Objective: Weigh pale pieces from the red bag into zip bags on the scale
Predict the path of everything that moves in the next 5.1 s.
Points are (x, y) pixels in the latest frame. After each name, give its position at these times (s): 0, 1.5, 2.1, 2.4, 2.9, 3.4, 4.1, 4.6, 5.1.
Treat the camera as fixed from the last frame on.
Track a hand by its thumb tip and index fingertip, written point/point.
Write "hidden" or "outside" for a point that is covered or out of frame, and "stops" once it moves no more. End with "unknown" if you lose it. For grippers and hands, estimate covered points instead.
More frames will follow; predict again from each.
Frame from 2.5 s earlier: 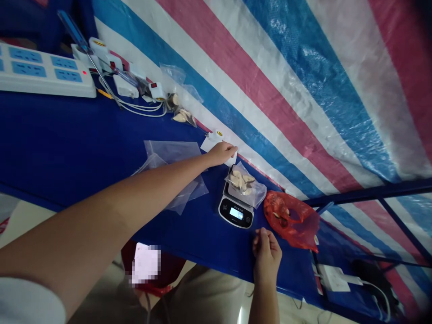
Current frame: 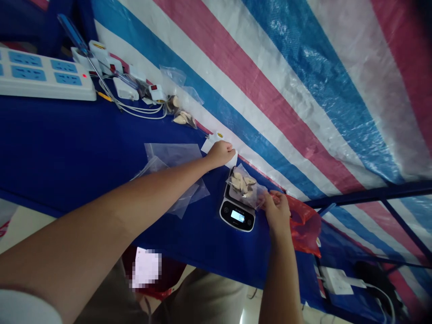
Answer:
clear zip bag filled with pale pieces: (246, 187) (250, 188) (250, 188) (250, 188) (250, 188) (250, 188) (244, 131) (180, 104) (180, 104)
left hand: (233, 152)/(223, 151) (234, 154)/(227, 154) (240, 149)/(228, 154) (242, 150)/(226, 151) (237, 153)/(225, 155) (241, 155)/(226, 157) (242, 159)/(230, 162) (243, 136)/(231, 149) (220, 109)/(198, 113)
right hand: (265, 191)/(270, 193) (269, 215)/(268, 220) (271, 225)/(272, 246) (278, 233)/(270, 241) (280, 229)/(276, 232) (280, 198)/(283, 213) (254, 106)/(256, 90) (187, 149)/(187, 155) (174, 203)/(175, 188)

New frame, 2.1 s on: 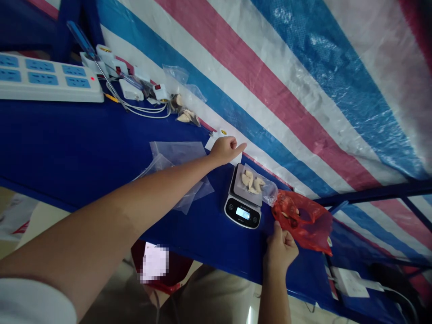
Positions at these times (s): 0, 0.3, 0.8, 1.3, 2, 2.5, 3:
clear zip bag filled with pale pieces: (255, 184) (255, 184) (255, 184) (255, 184) (248, 125) (183, 102) (183, 102)
left hand: (245, 145)/(232, 150) (246, 147)/(230, 148) (242, 150)/(230, 151) (245, 151)/(230, 153) (246, 155)/(234, 158) (247, 132)/(235, 145) (221, 101)/(200, 107)
right hand: (278, 222)/(279, 243) (285, 230)/(277, 239) (287, 227)/(284, 230) (287, 194)/(290, 210) (258, 98)/(259, 82) (190, 144)/(190, 151) (179, 199)/(179, 184)

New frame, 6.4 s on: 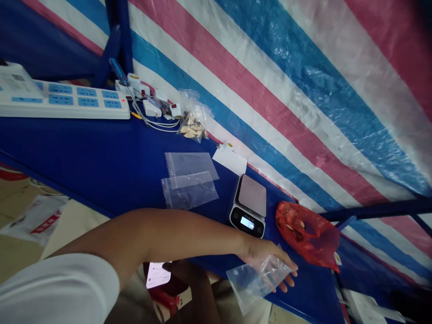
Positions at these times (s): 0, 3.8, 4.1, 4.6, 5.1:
left hand: (297, 278)/(295, 276) (295, 272)/(298, 279) (295, 271)/(297, 277) (296, 273)/(295, 275) (294, 267)/(290, 269)

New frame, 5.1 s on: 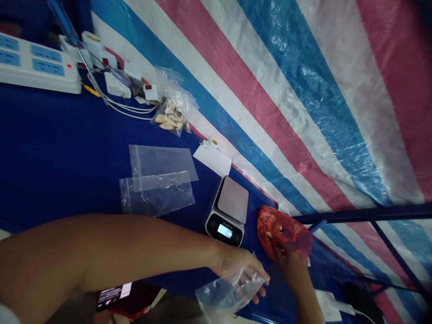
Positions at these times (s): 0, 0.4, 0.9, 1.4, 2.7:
red plastic bag: (283, 234) (289, 240) (292, 245) hidden (293, 244)
left hand: (269, 285)/(264, 285) (267, 274)/(266, 279) (265, 273)/(265, 278) stops
right hand: (276, 244)/(273, 238) (263, 229)/(264, 226) (289, 248)/(284, 245) unknown

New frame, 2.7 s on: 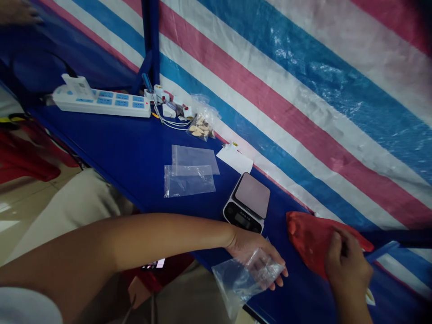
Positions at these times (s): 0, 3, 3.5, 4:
red plastic bag: (321, 240) (320, 227) stops
right hand: (335, 236)/(336, 227) (315, 225)/(319, 221) (320, 224)/(322, 220) (322, 227)/(324, 229)

